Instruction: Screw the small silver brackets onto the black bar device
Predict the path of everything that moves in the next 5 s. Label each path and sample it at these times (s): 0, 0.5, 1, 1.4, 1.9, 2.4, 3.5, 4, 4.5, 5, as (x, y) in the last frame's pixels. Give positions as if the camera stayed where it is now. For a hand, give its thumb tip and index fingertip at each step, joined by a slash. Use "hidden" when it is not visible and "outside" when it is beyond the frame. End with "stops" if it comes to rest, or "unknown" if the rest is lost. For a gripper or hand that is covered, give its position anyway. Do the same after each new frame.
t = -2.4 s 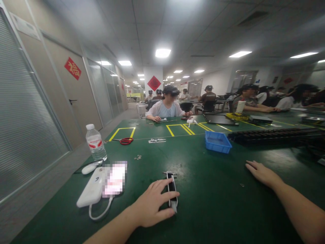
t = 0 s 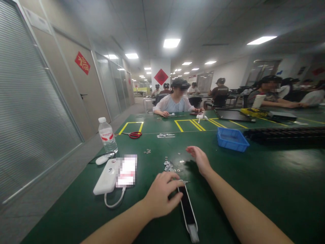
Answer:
black bar device with silver frame: (187, 209) (187, 209) (187, 209) (187, 209) (187, 209) (187, 209) (183, 198) stops
bunch of small silver brackets and nuts: (168, 165) (173, 168) (176, 166) (177, 167) (179, 165) (171, 167) (157, 176) (155, 175) (155, 174) (158, 175)
left hand: (181, 196)/(184, 185) (179, 176)/(173, 157) (178, 171)/(178, 161) (179, 171)/(179, 161) (180, 170)/(181, 163) (174, 167)/(174, 170) (162, 178)/(163, 169) (156, 179)/(159, 172) (147, 164)/(153, 162) (156, 171)/(159, 170)
right hand: (192, 147)/(186, 148) (185, 162)/(176, 159) (187, 164)/(181, 160) (185, 164)/(182, 164) (186, 158)/(184, 158) (181, 177)/(183, 180) (178, 178)/(180, 180) stops

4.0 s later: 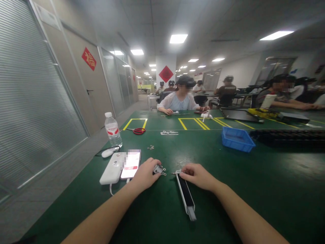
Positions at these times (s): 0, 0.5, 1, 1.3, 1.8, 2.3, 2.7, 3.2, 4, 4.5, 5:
bunch of small silver brackets and nuts: (158, 169) (159, 169) (161, 170) (155, 159) stops
left hand: (159, 173)/(162, 167) (150, 158)/(156, 157) (160, 166)/(163, 166) (153, 157)/(154, 157) (149, 157)/(151, 157) (159, 168)/(165, 163) (159, 170)/(164, 163) (158, 169)/(160, 170) (155, 166)/(156, 169) (161, 172)/(164, 168) (162, 171)/(165, 174)

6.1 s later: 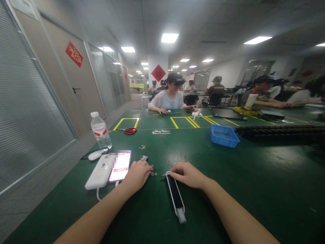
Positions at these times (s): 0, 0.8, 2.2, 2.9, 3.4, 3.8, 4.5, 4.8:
left hand: (150, 171)/(154, 172) (149, 170)/(152, 170) (151, 172)/(155, 171) (159, 176)/(161, 175) (160, 175)/(161, 176) (161, 176)/(161, 177) (161, 177)/(162, 177) (161, 179)/(163, 177)

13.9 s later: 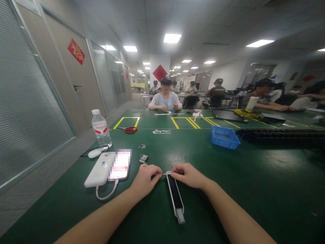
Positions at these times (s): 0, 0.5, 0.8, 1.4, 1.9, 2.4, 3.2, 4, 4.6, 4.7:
black bar device with silver frame: (175, 195) (175, 195) (175, 195) (175, 196) (175, 196) (173, 197) (172, 198) (171, 201) stops
left hand: (160, 175)/(162, 176) (161, 177)/(162, 177) (161, 177)/(163, 177) (161, 177)/(163, 176) (161, 178)/(163, 177) (161, 178)/(164, 178) (157, 182)/(164, 176) (154, 173)/(159, 172) (160, 172)/(161, 170) (161, 172)/(160, 169)
right hand: (171, 175)/(172, 178) (170, 175)/(172, 178) (170, 175)/(172, 178) (170, 175)/(173, 178) (170, 175)/(173, 179) (169, 176)/(172, 179) (168, 177)/(170, 180) (167, 179)/(168, 181) (167, 175)/(165, 173) (166, 175)/(164, 173)

